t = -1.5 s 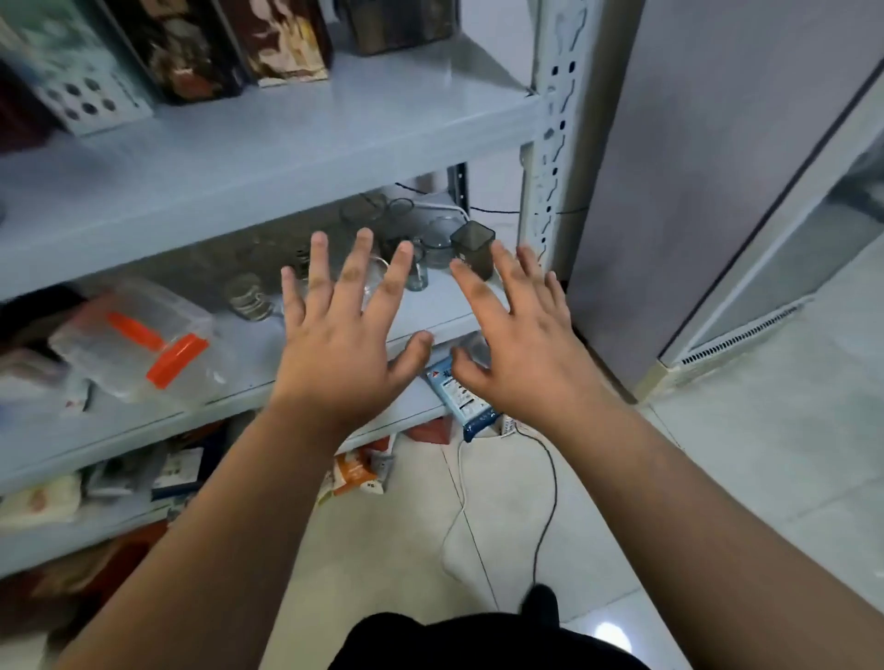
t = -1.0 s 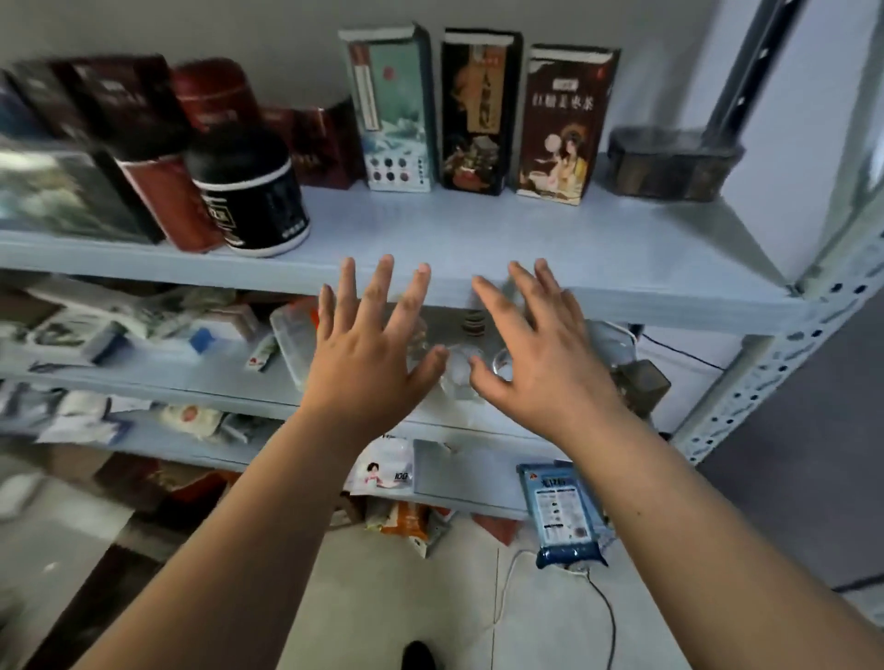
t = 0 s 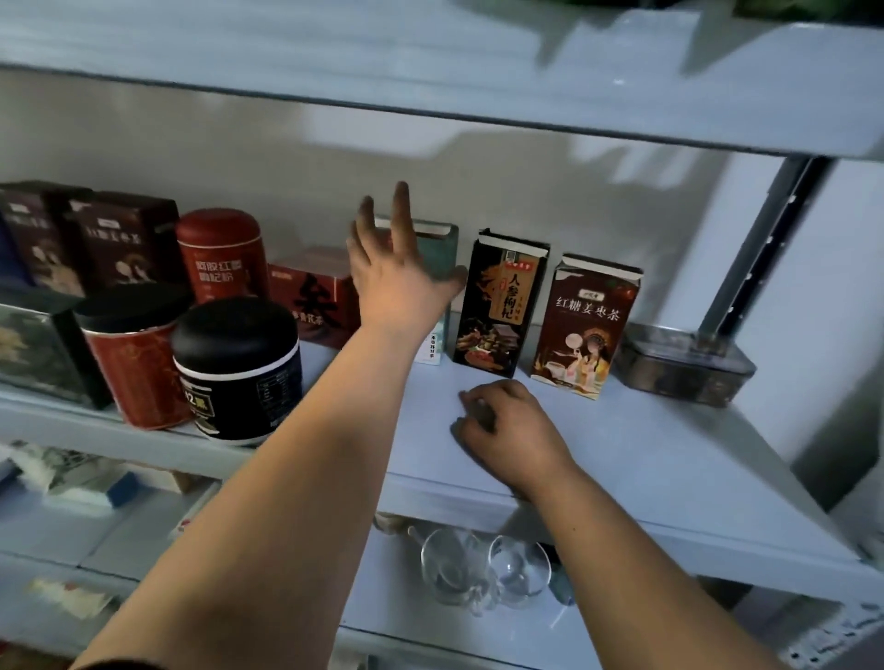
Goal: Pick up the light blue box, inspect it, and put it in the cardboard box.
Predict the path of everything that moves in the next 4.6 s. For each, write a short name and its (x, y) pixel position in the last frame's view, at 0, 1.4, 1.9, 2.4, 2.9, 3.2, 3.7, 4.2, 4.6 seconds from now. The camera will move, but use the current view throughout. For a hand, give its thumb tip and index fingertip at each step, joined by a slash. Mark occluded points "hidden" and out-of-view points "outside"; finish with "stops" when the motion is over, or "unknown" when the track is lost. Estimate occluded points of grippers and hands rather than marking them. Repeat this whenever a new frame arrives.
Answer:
light blue tea box: (431, 269) (447, 346) (467, 326) (469, 331) (472, 337) (473, 343) (474, 352) (478, 340) (478, 335)
left hand: (461, 274)/(399, 195) (449, 399)/(408, 340) (462, 366)/(440, 356) (440, 369)/(443, 364) (431, 359)/(434, 341) (435, 372)/(452, 346) (413, 361)/(458, 376) (418, 345)/(447, 355) (440, 389)/(436, 348)
right hand: (458, 418)/(466, 391) (548, 350)/(528, 355) (530, 351)/(503, 355) (498, 370)/(497, 360) (494, 384)/(479, 365) (488, 391)/(481, 363) (475, 402)/(470, 382) (489, 402)/(503, 350) (482, 409)/(499, 353)

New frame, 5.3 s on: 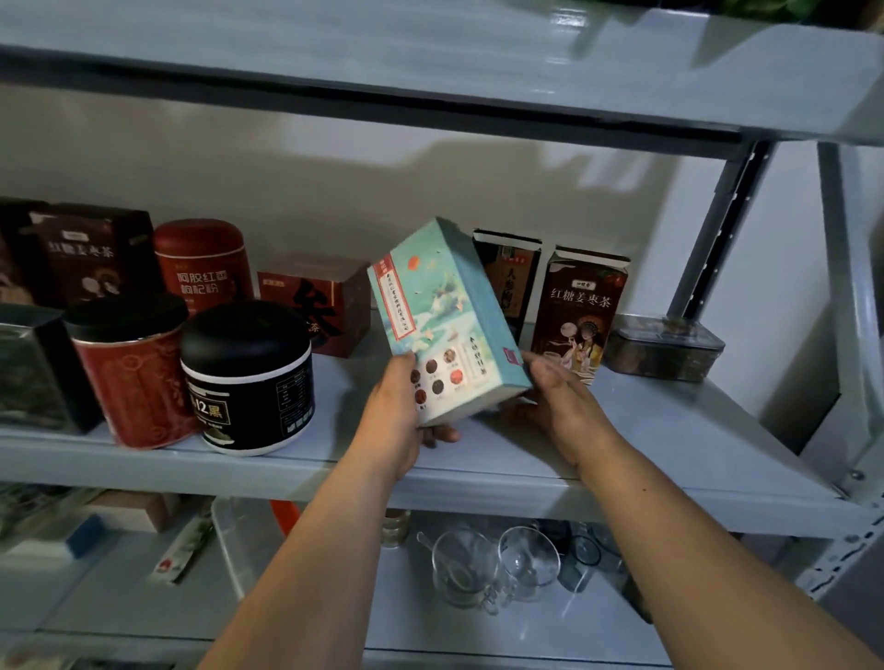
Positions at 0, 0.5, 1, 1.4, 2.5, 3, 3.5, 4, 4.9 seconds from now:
light blue tea box: (447, 323) (467, 328) (462, 328) (484, 342) (803, 665) hidden hidden hidden hidden
left hand: (411, 350)/(445, 360) (425, 356)/(440, 357) (445, 360)/(445, 340) (484, 389)/(452, 348) (691, 663)/(671, 617) unknown
right hand: (526, 356)/(497, 351) (507, 381)/(494, 356) (495, 395)/(504, 325) (493, 392)/(510, 328) outside/(866, 652) unknown

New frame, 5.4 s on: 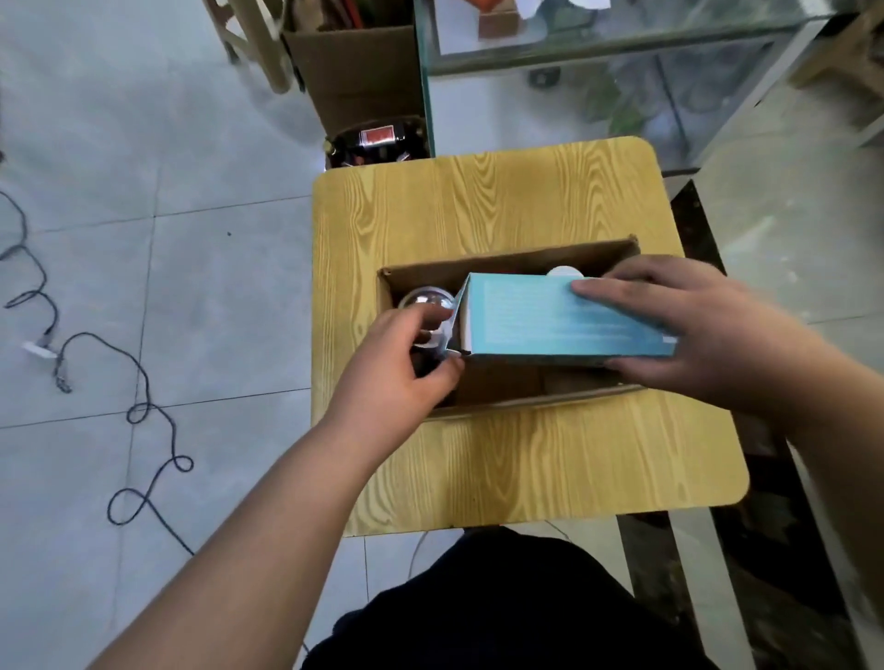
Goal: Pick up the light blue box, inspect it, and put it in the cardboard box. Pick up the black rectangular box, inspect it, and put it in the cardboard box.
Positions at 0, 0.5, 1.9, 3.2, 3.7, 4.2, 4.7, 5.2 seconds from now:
light blue tea box: (559, 316) (530, 354) (492, 417) hidden hidden hidden hidden hidden
left hand: (456, 355)/(448, 308) (487, 387)/(477, 350) (255, 558)/(189, 486) unknown
right hand: (612, 365)/(574, 276) (571, 375)/(542, 333) (307, 528)/(258, 441) unknown

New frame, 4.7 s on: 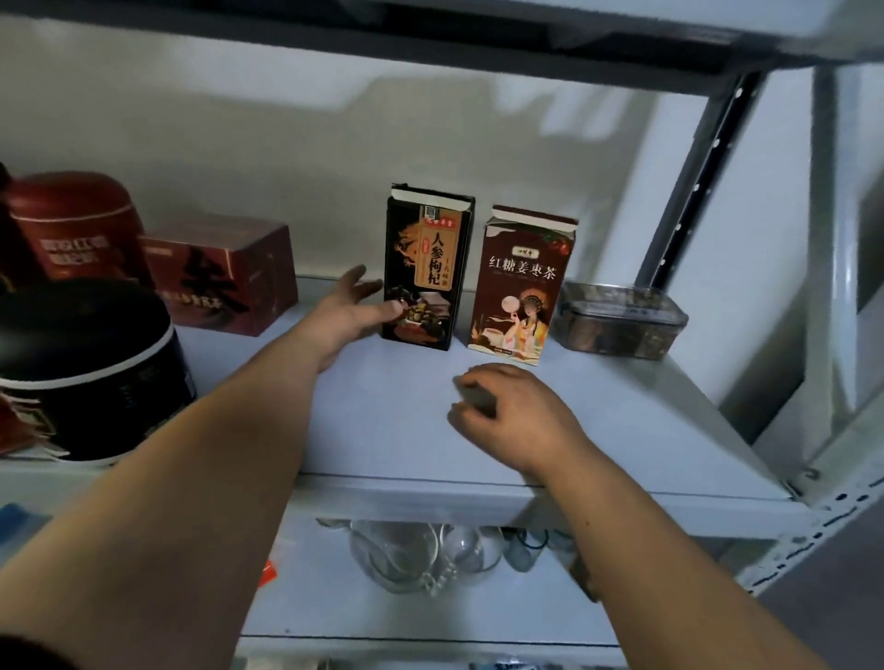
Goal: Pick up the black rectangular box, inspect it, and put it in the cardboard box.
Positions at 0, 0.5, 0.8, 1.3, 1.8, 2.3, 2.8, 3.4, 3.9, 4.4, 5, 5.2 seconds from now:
black rectangular tea box with gold dragon: (427, 268) (424, 272) (387, 249) (378, 249) (385, 256) (384, 256) (376, 254) (376, 255) (380, 261) (397, 257) (383, 271) (387, 250)
left hand: (408, 314)/(368, 272) (401, 317)/(390, 293) (362, 283)/(358, 276) (348, 272)/(364, 274) (350, 266)/(368, 275) (377, 268)/(375, 264) (370, 283)/(375, 261) (355, 269)/(386, 279) (347, 260)/(392, 281) (356, 262)/(376, 277) (347, 261)/(385, 285) (359, 274)/(375, 271)
right hand: (455, 403)/(459, 380) (451, 400)/(455, 371) (448, 403)/(450, 375) (387, 304)/(406, 273) (385, 306)/(407, 270) (382, 316)/(401, 253) (382, 313)/(402, 253) (384, 298)/(396, 262) (401, 285)/(401, 270) (406, 278)/(416, 247) (422, 277)/(410, 275) (406, 290)/(421, 261)

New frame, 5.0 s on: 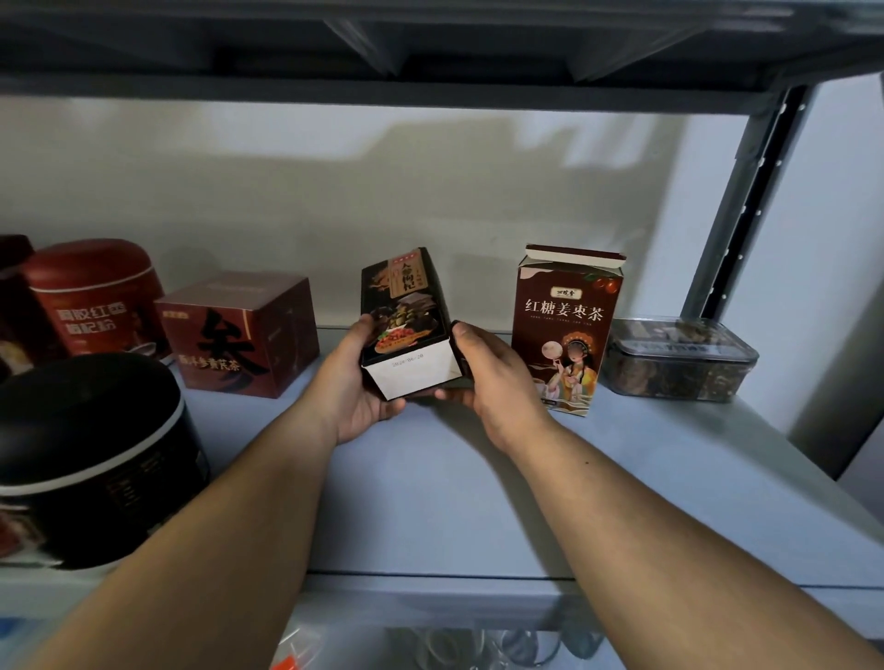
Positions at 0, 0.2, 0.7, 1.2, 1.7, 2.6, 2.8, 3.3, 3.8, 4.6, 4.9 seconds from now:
black rectangular tea box with gold dragon: (412, 322) (416, 299) (407, 308) (411, 328) (412, 337) (405, 330) (398, 344) (490, 574) outside hidden hidden
left hand: (372, 314)/(414, 337) (386, 326)/(402, 322) (374, 337)/(405, 326) (337, 280)/(383, 269) (326, 273)/(392, 279) (409, 358)/(391, 346) (411, 418)/(392, 370) outside/(460, 606) outside unknown
right hand: (455, 327)/(441, 326) (439, 343)/(452, 310) (422, 345)/(441, 310) (401, 394)/(431, 322) (400, 407)/(425, 343) (416, 364)/(419, 350) (406, 380)/(419, 368) outside/(553, 608) outside unknown

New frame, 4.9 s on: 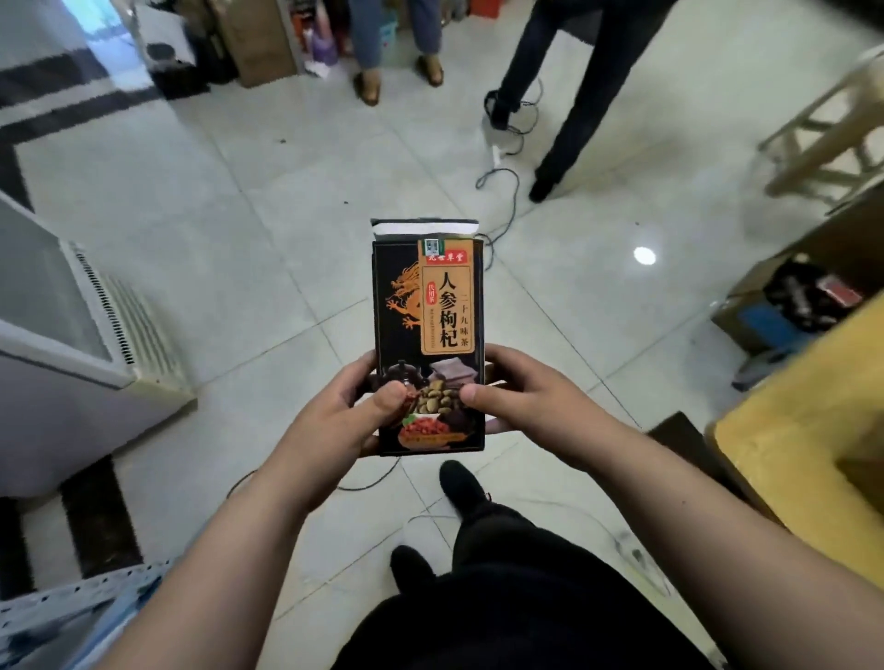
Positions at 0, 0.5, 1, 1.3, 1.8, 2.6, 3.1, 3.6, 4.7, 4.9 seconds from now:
black rectangular tea box with gold dragon: (428, 337) (667, 428) outside outside outside outside outside outside outside outside
left hand: (411, 381)/(406, 354) (626, 462)/(617, 414) outside outside outside outside outside outside outside outside
right hand: (465, 390)/(455, 352) (676, 498)/(675, 446) outside outside outside outside outside outside outside outside

